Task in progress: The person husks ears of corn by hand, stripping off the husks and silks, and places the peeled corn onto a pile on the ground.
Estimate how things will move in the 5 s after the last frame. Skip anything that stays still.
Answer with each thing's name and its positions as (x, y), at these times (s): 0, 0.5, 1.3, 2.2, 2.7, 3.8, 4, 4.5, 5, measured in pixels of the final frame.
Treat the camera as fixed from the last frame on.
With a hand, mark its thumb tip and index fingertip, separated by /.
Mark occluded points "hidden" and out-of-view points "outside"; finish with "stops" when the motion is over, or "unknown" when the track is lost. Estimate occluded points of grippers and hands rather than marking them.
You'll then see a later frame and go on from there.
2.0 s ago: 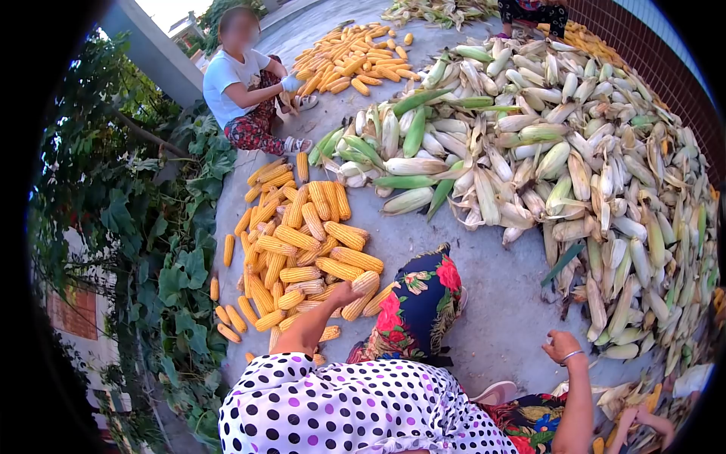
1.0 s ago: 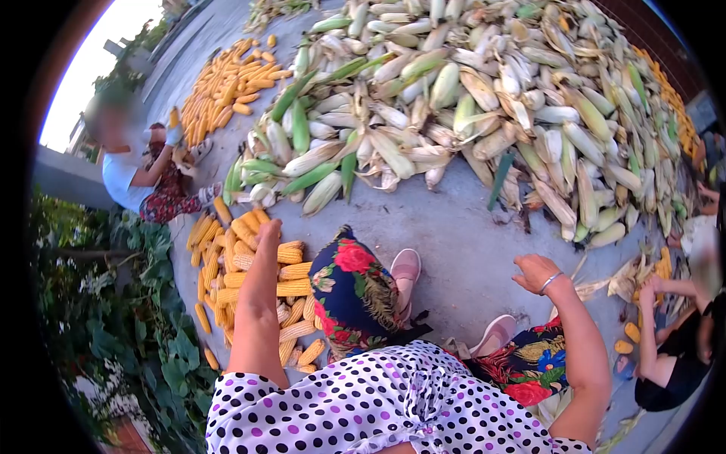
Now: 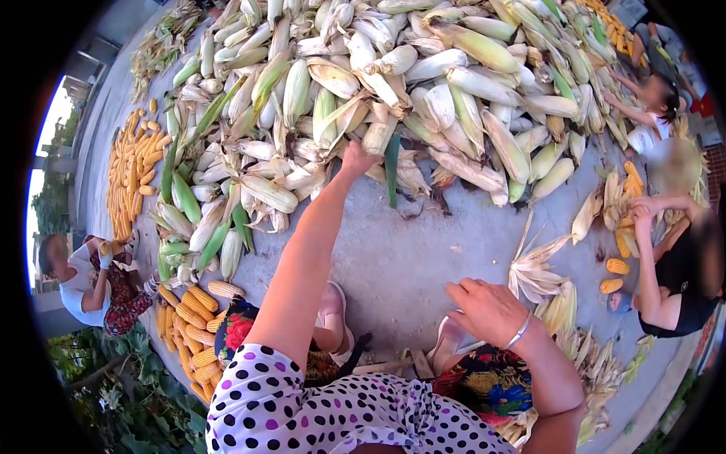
ear of corn with cream husk: (379, 133) (460, 248) (413, 316) (387, 298) (275, 263) (367, 261) (428, 258) (481, 249) (347, 277)
left hand: (378, 159)/(359, 147) (443, 292)/(445, 260) (428, 353)/(422, 305) (322, 246)/(343, 228) (208, 201)/(236, 193) (266, 239)/(273, 244) (323, 291)/(329, 304) (345, 249)/(337, 246) (352, 273)/(372, 259)
right hand: (455, 316)/(461, 299) (490, 214)/(488, 218) (427, 284)/(435, 275) (454, 252)/(443, 261) (387, 281)/(408, 251) (343, 305)/(339, 251) (439, 241)/(424, 202) (432, 287)/(475, 225) (374, 289)/(394, 257)

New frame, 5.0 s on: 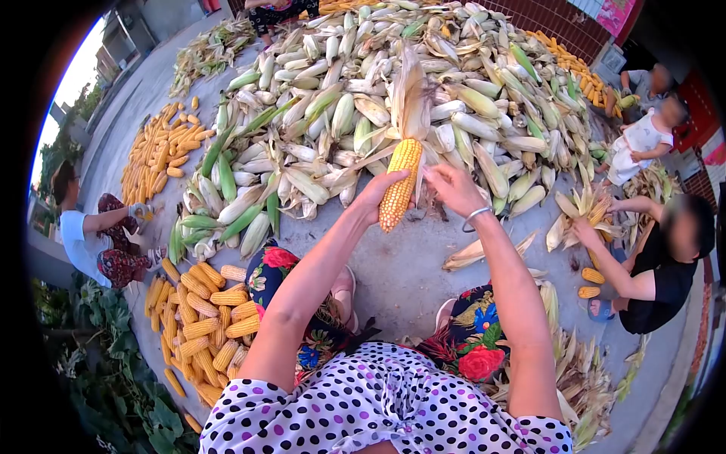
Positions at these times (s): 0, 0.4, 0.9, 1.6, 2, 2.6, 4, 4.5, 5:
ear of corn with cream husk: (399, 184) (430, 214) (418, 218) (455, 247) (424, 217) (423, 237) hidden hidden hidden
bunch of cream corn husks: (410, 96) (473, 142) (483, 138) (507, 144) (450, 157) (482, 155) hidden hidden hidden
ear of corn with tan-green husk: (472, 253) (472, 253) (472, 253) (472, 253) (472, 253) (472, 253) (482, 256) (496, 263) (464, 195)
left hand: (407, 171)/(414, 177) (442, 228)/(431, 195) (422, 238)/(429, 212) (462, 248)/(472, 247) (430, 219)/(436, 209) (432, 241)/(434, 233) (280, 288)/(269, 290) (219, 324)/(202, 329) (394, 173)/(396, 163)
right hand: (418, 182)/(426, 178) (444, 156)/(440, 162) (462, 150)/(456, 156) (501, 146)/(489, 152) (436, 194)/(439, 192) (466, 171)/(457, 168) (473, 274)/(464, 256) (482, 270)/(479, 262) (465, 203)/(469, 178)

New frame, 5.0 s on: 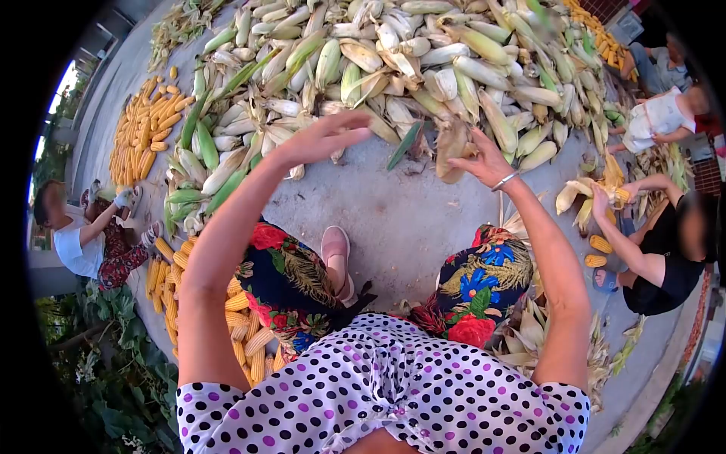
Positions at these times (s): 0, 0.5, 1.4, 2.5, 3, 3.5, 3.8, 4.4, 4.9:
ear of corn with tan-green husk: (453, 151) (415, 152) (455, 112) (510, 161) (485, 161) (434, 165) (415, 195) (407, 171) (419, 183)
bunch of tan-green corn husks: hidden hidden hidden hidden hidden hidden (478, 132) (439, 50) (445, 53)
left hand: (366, 132)/(370, 119) (397, 113)/(400, 102) (397, 76)/(420, 73) (407, 240)/(406, 252) (425, 133)/(449, 172) (450, 149)/(423, 107) (419, 228)/(426, 166) (412, 180)/(429, 163) (411, 199)/(431, 180)
right hand: (452, 161)/(458, 132) (399, 165)/(409, 137) (420, 129)/(460, 94) (548, 103)/(539, 110) (509, 94)/(477, 109) (483, 96)/(471, 117) (542, 100)/(528, 110) (466, 119)/(452, 121) (474, 87)/(456, 80)

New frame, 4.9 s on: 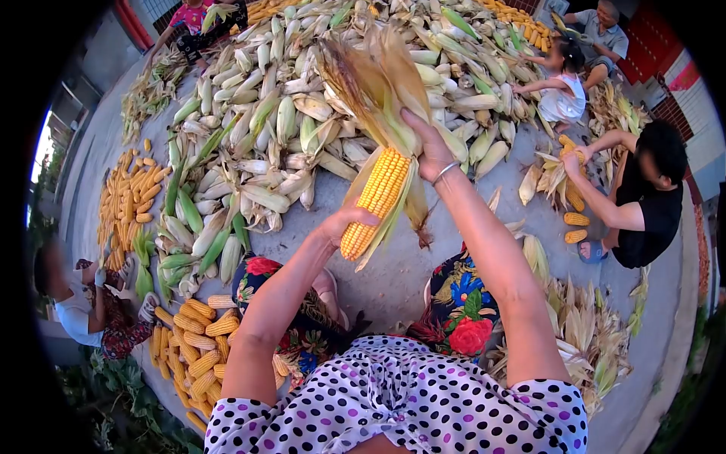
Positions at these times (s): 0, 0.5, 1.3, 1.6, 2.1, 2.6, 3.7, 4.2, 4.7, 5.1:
ear of corn with tan-green husk: (375, 202) (375, 207) (383, 211) (383, 209) (389, 215) (373, 206) (347, 162) (348, 187) (338, 178) (350, 195)
bunch of tan-green corn husks: (377, 91) (366, 111) (395, 100) (399, 101) (410, 111) (488, 155) hidden hidden hidden hidden
corn stalk stub with inner husks: hidden hidden hidden hidden hidden hidden hidden hidden (359, 106) (380, 110)
left hand: (375, 219)/(391, 201) (381, 219)/(385, 210) (387, 212)/(403, 211) (389, 212)/(407, 209) (382, 198)/(407, 208) (350, 183)/(390, 200) (363, 160)/(352, 140) (363, 180)/(361, 181) (339, 152)/(352, 165) (354, 174)/(365, 189)
right hand: (405, 113)/(392, 111) (402, 116)/(391, 117) (414, 97)/(400, 104) (423, 99)/(410, 106) (440, 98)/(425, 93) (528, 145)/(529, 148) (361, 202)/(368, 186) (419, 110)/(415, 113) (347, 143)/(334, 161) (359, 135)/(354, 135)

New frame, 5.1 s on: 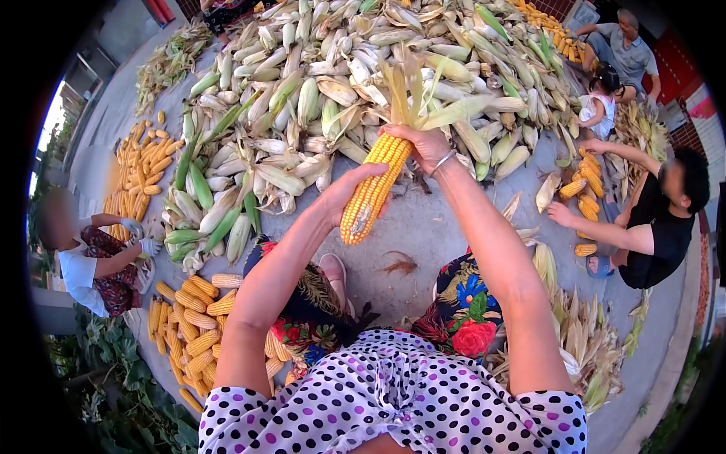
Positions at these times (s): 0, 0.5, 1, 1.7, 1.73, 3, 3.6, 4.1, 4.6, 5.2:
ear of corn with tan-green husk: (375, 187) (382, 194) (383, 187) (389, 184) (389, 184) (406, 179) (404, 181) (406, 158) (259, 214) (189, 372)
corn stalk stub with inner husks: (415, 102) (435, 91) (455, 87) (470, 78) (469, 77) (488, 95) (471, 102) (462, 96) (485, 97) (465, 115)
left hand: (383, 166)/(392, 183) (393, 178)/(398, 192) (408, 187)/(391, 168) (390, 170)/(411, 180) (390, 169)/(411, 180) (425, 172)/(419, 167) (419, 177)/(401, 174) (403, 179)/(389, 154) (265, 201)/(264, 208) (189, 357)/(188, 370)
right hand: (391, 126)/(385, 125) (406, 108)/(399, 115) (433, 93)/(428, 117) (450, 73)/(447, 99) (450, 72)/(448, 99) (469, 89)/(461, 104) (455, 103)/(446, 117) (445, 103)/(446, 114) (472, 113)/(482, 124) (460, 137)/(474, 131)

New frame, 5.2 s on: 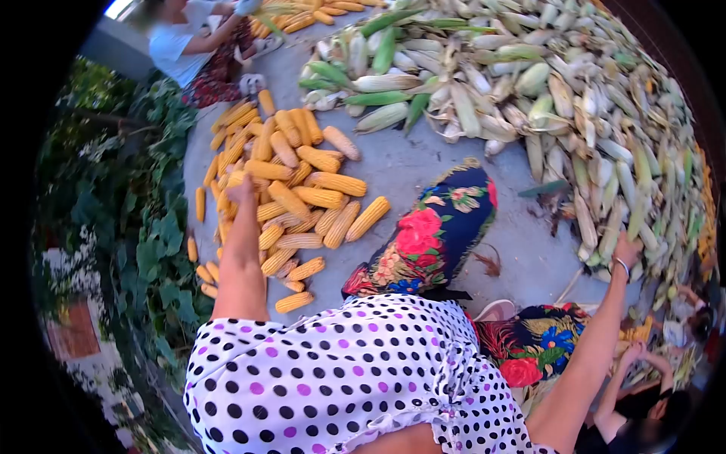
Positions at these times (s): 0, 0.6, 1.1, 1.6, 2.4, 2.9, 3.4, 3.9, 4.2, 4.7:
corn stalk stub with inner husks: (635, 221) (585, 311) hidden hidden hidden hidden hidden hidden hidden hidden
ear of corn with brownish husk: hidden (554, 169) (554, 169) (554, 169) (552, 173) (572, 205) (574, 222) (580, 220) (577, 191) (572, 178)
dark green corn leaf: (543, 190) (543, 190) (543, 190) (543, 190) (543, 190) (543, 230) (479, 237) stops
left hand: (248, 175)/(235, 185) (416, 86)/(417, 87) (597, 203)/(597, 204) (572, 236)/(583, 229) (562, 206)/(566, 196) (569, 198)/(575, 184) (592, 210)/(596, 205) (604, 184)/(600, 187) (591, 139)/(594, 142) (597, 134)/(598, 140)
right hand: (620, 231)/(628, 237) (578, 325)/(598, 316) (567, 336)/(572, 337) (559, 192)/(567, 202) (548, 202)/(546, 205) (583, 196)/(585, 200) (603, 217)/(606, 213) (618, 223)/(615, 223) (601, 240)/(596, 241) (613, 221)/(614, 212)

